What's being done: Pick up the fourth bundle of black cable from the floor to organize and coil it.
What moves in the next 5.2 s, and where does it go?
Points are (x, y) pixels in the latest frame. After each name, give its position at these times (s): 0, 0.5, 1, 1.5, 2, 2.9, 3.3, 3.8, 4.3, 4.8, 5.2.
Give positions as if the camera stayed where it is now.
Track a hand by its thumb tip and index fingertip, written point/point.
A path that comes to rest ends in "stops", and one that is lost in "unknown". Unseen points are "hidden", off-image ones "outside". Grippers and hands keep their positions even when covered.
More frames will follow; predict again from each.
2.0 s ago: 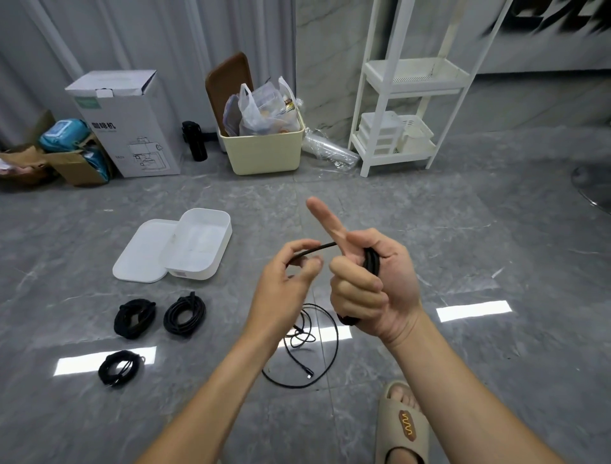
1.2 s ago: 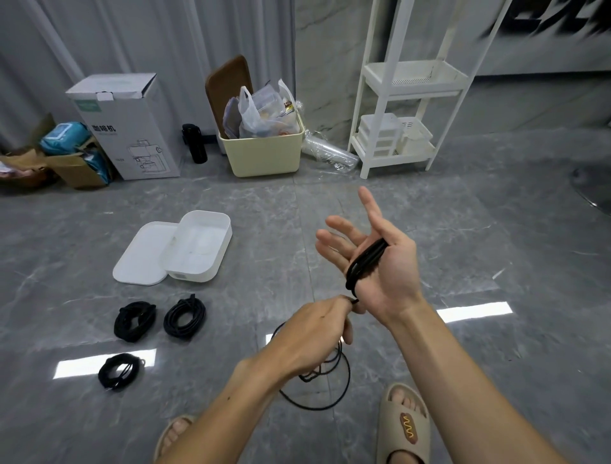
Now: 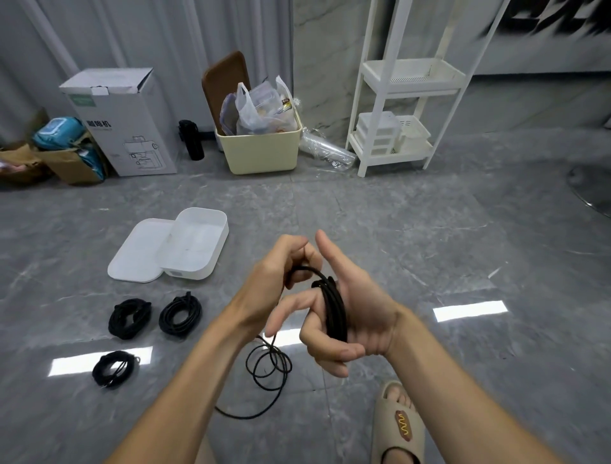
black cable: (333, 306) (348, 282) (345, 284) (361, 267) (366, 266) (316, 329) (332, 294) (363, 262) (372, 257) (377, 257) (409, 255)
left hand: (305, 238)/(315, 272) (300, 229)/(365, 256) (323, 256)/(363, 285) (313, 248)/(374, 299) (299, 244)/(354, 301) (304, 223)/(315, 266) unknown
right hand: (310, 237)/(257, 344) (354, 209)/(279, 211) (344, 213)/(290, 203) (373, 201)/(336, 189) (361, 205)/(345, 194) (267, 278)/(233, 357) (313, 223)/(234, 247) (385, 195)/(341, 183) (392, 193)/(360, 182) (395, 195)/(370, 182) (383, 207)/(372, 188)

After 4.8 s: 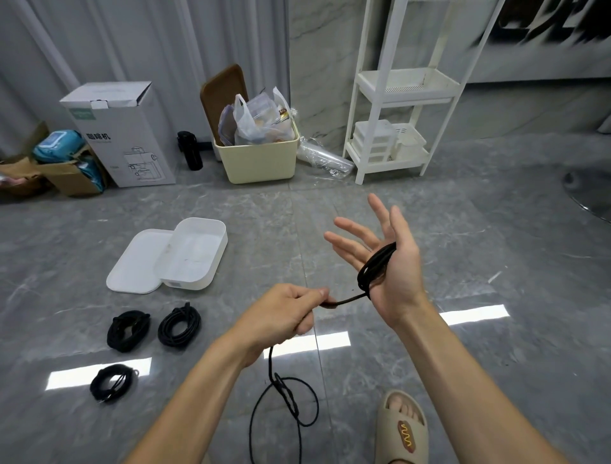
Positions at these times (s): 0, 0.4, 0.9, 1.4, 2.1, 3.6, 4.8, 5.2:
black cable: (374, 268) (406, 265) (329, 314) (331, 305) (340, 300) (375, 265) (323, 315) (352, 297)
left hand: (327, 284)/(338, 306) (349, 296)/(311, 334) (322, 264)/(300, 291) (313, 256)/(309, 280) (328, 264)/(334, 255) (304, 279)/(344, 322) (321, 260)/(333, 292) (298, 247)/(357, 300)
right hand: (391, 206)/(366, 193) (380, 218)/(368, 198) (296, 256)/(268, 352) (310, 235)/(240, 326) (301, 281)/(250, 279) (353, 228)/(344, 202) (286, 269)/(235, 324) (337, 234)/(301, 216)

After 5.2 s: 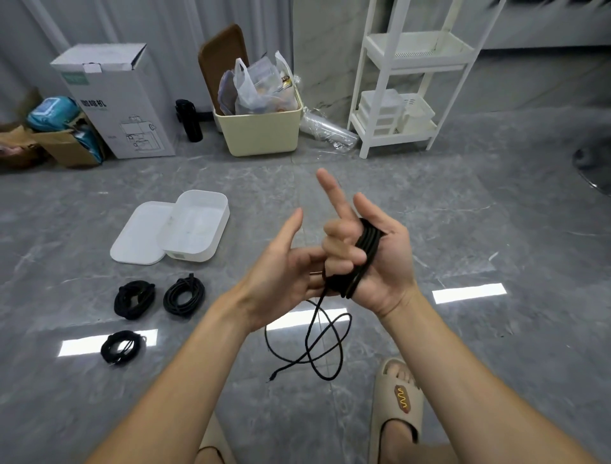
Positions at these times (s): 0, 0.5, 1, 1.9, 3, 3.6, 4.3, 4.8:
black cable: (357, 262) (371, 242) (377, 238) (338, 296) (373, 254) (378, 241) (386, 241) (343, 290)
left hand: (304, 213)/(363, 265) (303, 214)/(359, 271) (305, 217)/(351, 276) (314, 245)/(312, 242) (334, 256)/(345, 258) (348, 268)/(366, 270) (315, 239)/(343, 289) (332, 263)/(320, 271)
right hand: (344, 198)/(307, 179) (380, 186)/(354, 167) (386, 185)/(367, 169) (286, 259)/(308, 336) (371, 203)/(348, 167) (390, 186)/(369, 170) (360, 196)/(346, 179) (310, 222)/(283, 323)

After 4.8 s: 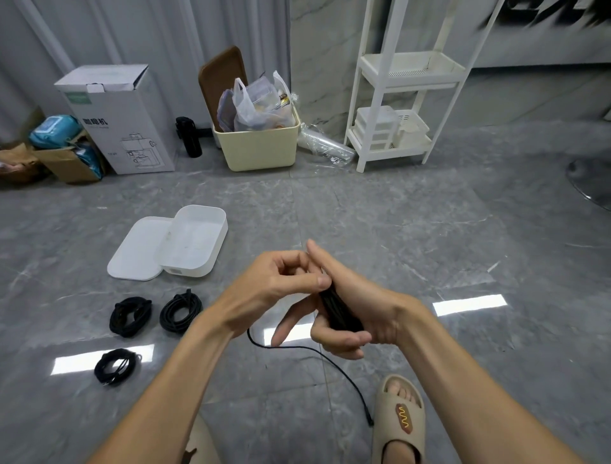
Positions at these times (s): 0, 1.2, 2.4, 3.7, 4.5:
black cable: (339, 310) (361, 272) (362, 267) (351, 263) (359, 267)
left hand: (328, 283)/(316, 290) (302, 240)/(357, 290) (327, 258)/(335, 281) (305, 251)/(342, 296) (303, 262)/(325, 294)
right hand: (306, 242)/(279, 344) (387, 199)/(320, 196) (324, 238)/(302, 260) (349, 212)/(333, 185) (355, 223)/(350, 200)

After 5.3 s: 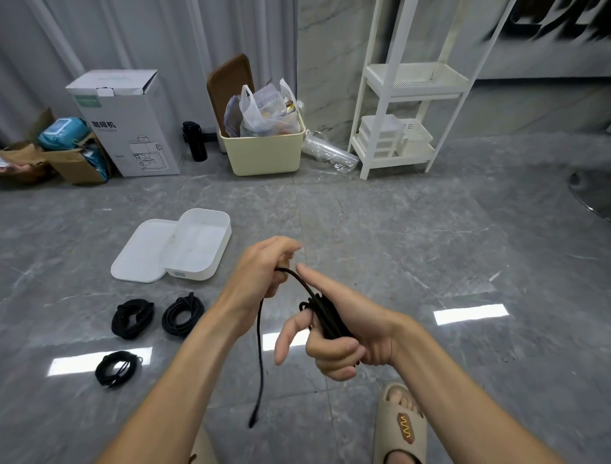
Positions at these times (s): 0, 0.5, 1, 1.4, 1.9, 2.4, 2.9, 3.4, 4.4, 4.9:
black cable: (328, 318) (352, 283) (381, 273) (374, 285) (385, 282) (343, 297) (328, 311) (329, 297) (323, 300) (337, 294)
left hand: (300, 245)/(284, 271) (325, 265)/(321, 307) (319, 269)/(339, 313) (324, 277)/(328, 314) (334, 309)/(321, 338) (311, 286)/(336, 275) (315, 282)/(354, 265) (323, 253)/(338, 248) (317, 253)/(336, 262) (333, 287)/(340, 279)
right hand: (293, 265)/(270, 360) (361, 226)/(333, 207) (391, 233)/(397, 226) (346, 253)/(340, 238) (388, 246)/(373, 227) (310, 265)/(306, 289) (291, 293)/(311, 323) (327, 236)/(335, 286) (329, 256)/(337, 295) (341, 240)/(344, 279)

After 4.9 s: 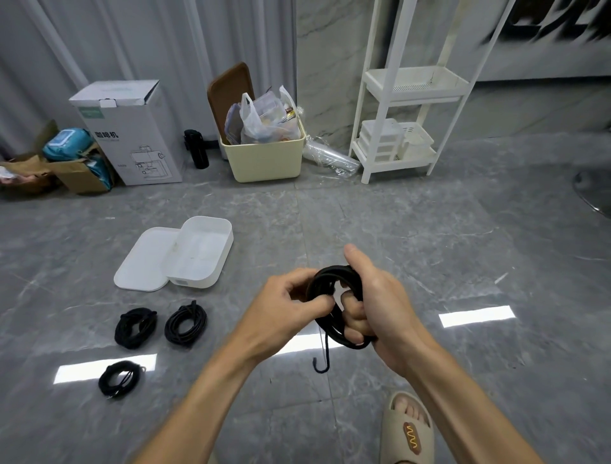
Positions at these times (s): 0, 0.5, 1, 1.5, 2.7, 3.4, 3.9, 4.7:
black cable: (338, 306) (335, 305) (350, 292) (341, 298) (335, 298) (316, 315) (331, 295) (332, 296)
left hand: (334, 299)/(341, 290) (340, 287)/(337, 263) (354, 289)/(350, 289) (321, 274)/(307, 291) (297, 248)/(307, 268) (303, 237)/(302, 272) (321, 263)/(327, 265) (321, 300)/(318, 261)
right hand: (341, 250)/(344, 291) (326, 247)/(320, 279) (340, 245)/(367, 283) (325, 254)/(339, 282) (325, 256)/(332, 280) (299, 270)/(320, 311) (342, 248)/(362, 294) (329, 249)/(318, 266)

